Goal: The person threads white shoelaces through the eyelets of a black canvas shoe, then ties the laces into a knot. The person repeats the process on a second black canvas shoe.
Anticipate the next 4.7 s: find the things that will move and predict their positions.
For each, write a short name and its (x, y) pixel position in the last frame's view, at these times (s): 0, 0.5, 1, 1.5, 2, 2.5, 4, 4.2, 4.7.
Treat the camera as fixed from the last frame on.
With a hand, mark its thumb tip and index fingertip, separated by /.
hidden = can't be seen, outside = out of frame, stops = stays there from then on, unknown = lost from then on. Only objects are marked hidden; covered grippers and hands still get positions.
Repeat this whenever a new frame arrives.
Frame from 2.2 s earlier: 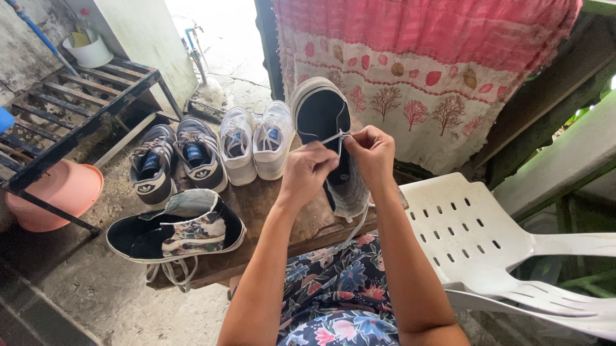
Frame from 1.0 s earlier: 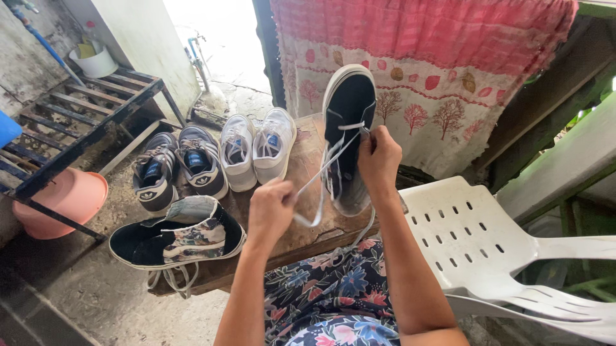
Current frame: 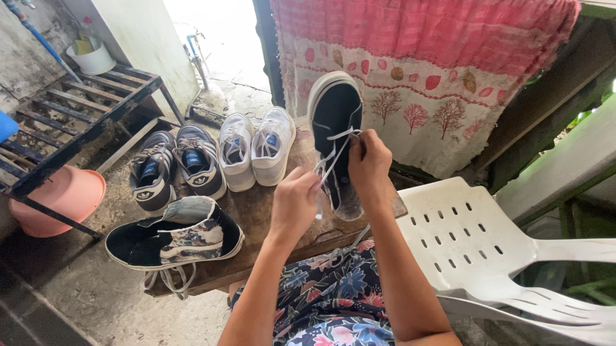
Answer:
black floral high-top shoe: (338, 144) (352, 142) (342, 144) (345, 145) (367, 146) (371, 150) (353, 147) (373, 149) (369, 147)
white shoelace: (331, 161) (312, 199) (333, 174) (321, 201) (349, 206) (356, 207) (352, 214) (354, 215) (360, 209)
left hand: (316, 185)/(317, 184) (294, 224)/(289, 221) (336, 159)/(331, 154) (334, 166)/(329, 133) (348, 165)/(362, 130) (354, 160)/(368, 132) (340, 148)/(333, 145) (352, 151)/(346, 155) (352, 147)/(348, 151)
right hand: (356, 136)/(361, 141) (363, 140)/(369, 144) (353, 146)/(360, 140) (334, 143)/(340, 143) (363, 140)/(364, 145) (371, 145)/(372, 149) (340, 147)/(346, 143) (355, 143)/(362, 146) (362, 138)/(368, 142)

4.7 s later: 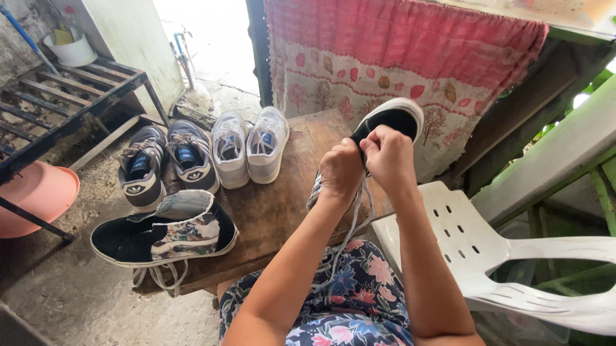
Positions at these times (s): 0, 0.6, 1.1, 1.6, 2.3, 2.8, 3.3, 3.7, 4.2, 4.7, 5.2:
black floral high-top shoe: (369, 149) (353, 145) (360, 149) (352, 148) (332, 139) (337, 142) stops
white shoelace: (360, 207) (351, 203) (355, 209) (356, 217) (352, 207) (353, 212) (351, 159) (347, 186) (348, 162) (344, 156) (366, 150)
left hand: (351, 149)/(347, 153) (336, 152)/(334, 153) (340, 147)/(333, 143) (339, 157)/(345, 120) (330, 141)/(323, 112) (338, 153)/(334, 121) (334, 153)/(335, 116) (338, 150)/(336, 119) (333, 154)/(335, 119) stops
right hand: (363, 139)/(369, 143) (336, 154)/(337, 156) (338, 140)/(346, 143) (340, 151)/(345, 146) (334, 156)/(329, 154) (332, 156)/(338, 155) (373, 146)/(367, 151) (333, 151)/(341, 157) (359, 142)/(356, 146) (335, 146)/(340, 140) (385, 141)/(377, 148)

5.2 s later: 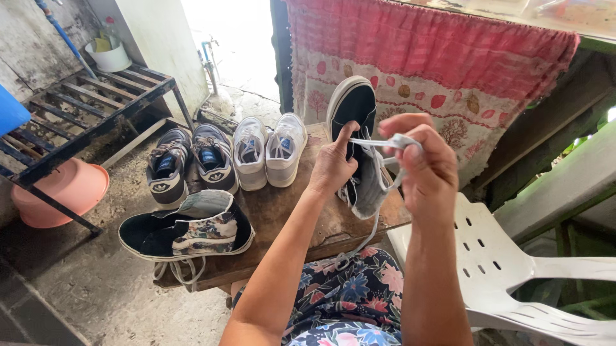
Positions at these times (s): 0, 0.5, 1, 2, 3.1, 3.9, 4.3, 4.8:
black floral high-top shoe: (358, 147) (353, 148) (360, 147) (361, 153) (356, 151) (351, 149) (340, 149) (341, 152)
white shoelace: (385, 156) (358, 153) (391, 161) (378, 182) (370, 210) (381, 191) (405, 190) (355, 202)
left hand: (351, 160)/(355, 124) (351, 157)/(355, 128) (352, 160)/(358, 124) (350, 167)/(359, 129) (360, 142)/(355, 143) (353, 141)/(348, 143) (341, 137)/(337, 139) (341, 141)/(338, 144)
right hand: (405, 147)/(396, 154) (353, 152)/(362, 156) (409, 146)/(396, 166) (380, 174)/(390, 167) (372, 158)/(369, 158) (428, 149)/(423, 153) (477, 144)/(460, 156) (345, 148)/(349, 153)

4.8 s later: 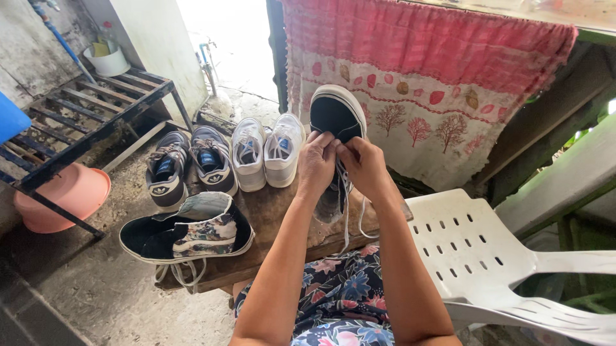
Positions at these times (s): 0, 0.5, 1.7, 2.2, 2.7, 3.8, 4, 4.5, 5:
black floral high-top shoe: (337, 152) (333, 152) (336, 152) (339, 152) (353, 145) (346, 145) (357, 142) (363, 139) (354, 137)
white shoelace: (352, 202) (418, 182) (464, 180) (370, 204) (367, 203) (366, 209) (364, 203) (372, 203) (374, 205)
left hand: (336, 141)/(334, 144) (334, 139)/(329, 143) (335, 137)/(330, 141) (340, 142)/(336, 143) (355, 138)/(352, 141) (346, 172)/(329, 145) (332, 176)/(326, 155) (334, 167)/(329, 154) (332, 161)/(325, 151)
right hand: (341, 148)/(345, 152) (532, 155)/(516, 172) (577, 161)/(553, 161) (349, 145)/(352, 144) (366, 156)/(367, 154) (354, 169)/(364, 164) (358, 168)/(366, 164) (371, 164)/(373, 167) (367, 170)/(369, 164)

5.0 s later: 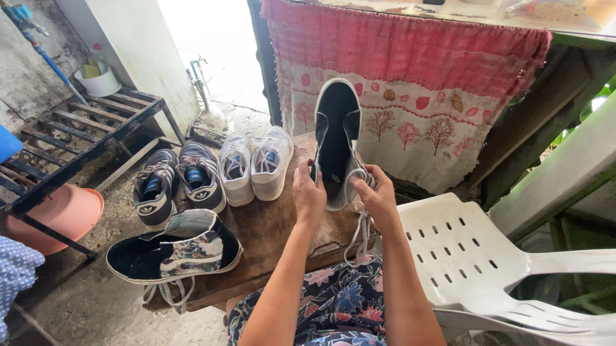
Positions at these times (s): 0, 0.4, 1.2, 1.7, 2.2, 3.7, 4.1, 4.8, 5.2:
black floral high-top shoe: (338, 146) (323, 141) (332, 153) (329, 145) stops
white shoelace: (362, 213) (353, 191) (350, 176) (367, 186) (359, 204) (367, 181) (360, 168) (349, 160) (354, 155)
left hand: (318, 171)/(311, 161) (314, 156)/(311, 146) (321, 138)/(305, 140) (367, 207)/(360, 189) (341, 172)/(345, 169) (356, 163)/(358, 155) (353, 175)/(357, 167) (343, 181)/(323, 163) (345, 176)/(324, 160)
right hand: (353, 178)/(355, 172) (343, 160)/(342, 161) (347, 141)/(345, 140) (393, 121)/(386, 122) (375, 178)/(381, 167) (371, 186)/(375, 177) (353, 184)/(358, 173) (350, 170)/(349, 161) (358, 171)/(358, 161)

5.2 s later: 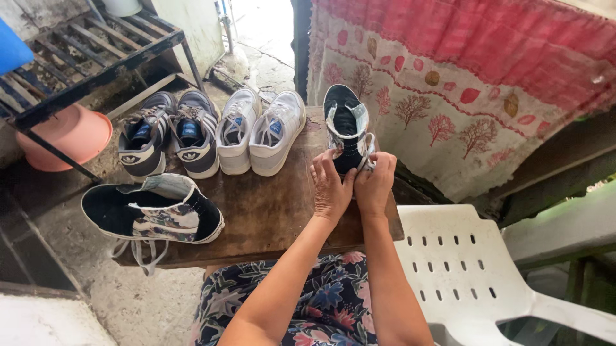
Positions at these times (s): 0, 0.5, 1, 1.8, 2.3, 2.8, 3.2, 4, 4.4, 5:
white shoelace: (368, 154) (368, 152) (355, 192) stops
black floral high-top shoe: (155, 211) (155, 211) (155, 211) (160, 225) (252, 234) (319, 253) (316, 241) (295, 209) (294, 205) (287, 211)
white shoelace: (141, 253) (141, 253) (141, 253) (141, 253) (128, 235) (171, 241) (190, 246) (197, 246) (204, 245) (223, 239)
left hand: (354, 172)/(333, 150) (352, 165)/(328, 148) (325, 179)/(314, 160) (144, 236)/(117, 224) (196, 219)/(176, 211) (228, 220)/(228, 214) (253, 219)/(253, 213) (265, 195)/(265, 191) (262, 189)/(261, 185) (248, 173)/(251, 170)
right hand: (369, 169)/(372, 159) (367, 169)/(368, 160) (342, 171)/(341, 168) (194, 229)/(192, 199) (283, 242)/(300, 235) (345, 261)/(360, 248) (335, 252)/(345, 234) (282, 230)/(302, 229) (270, 223)/(295, 214) (292, 194)/(292, 187)

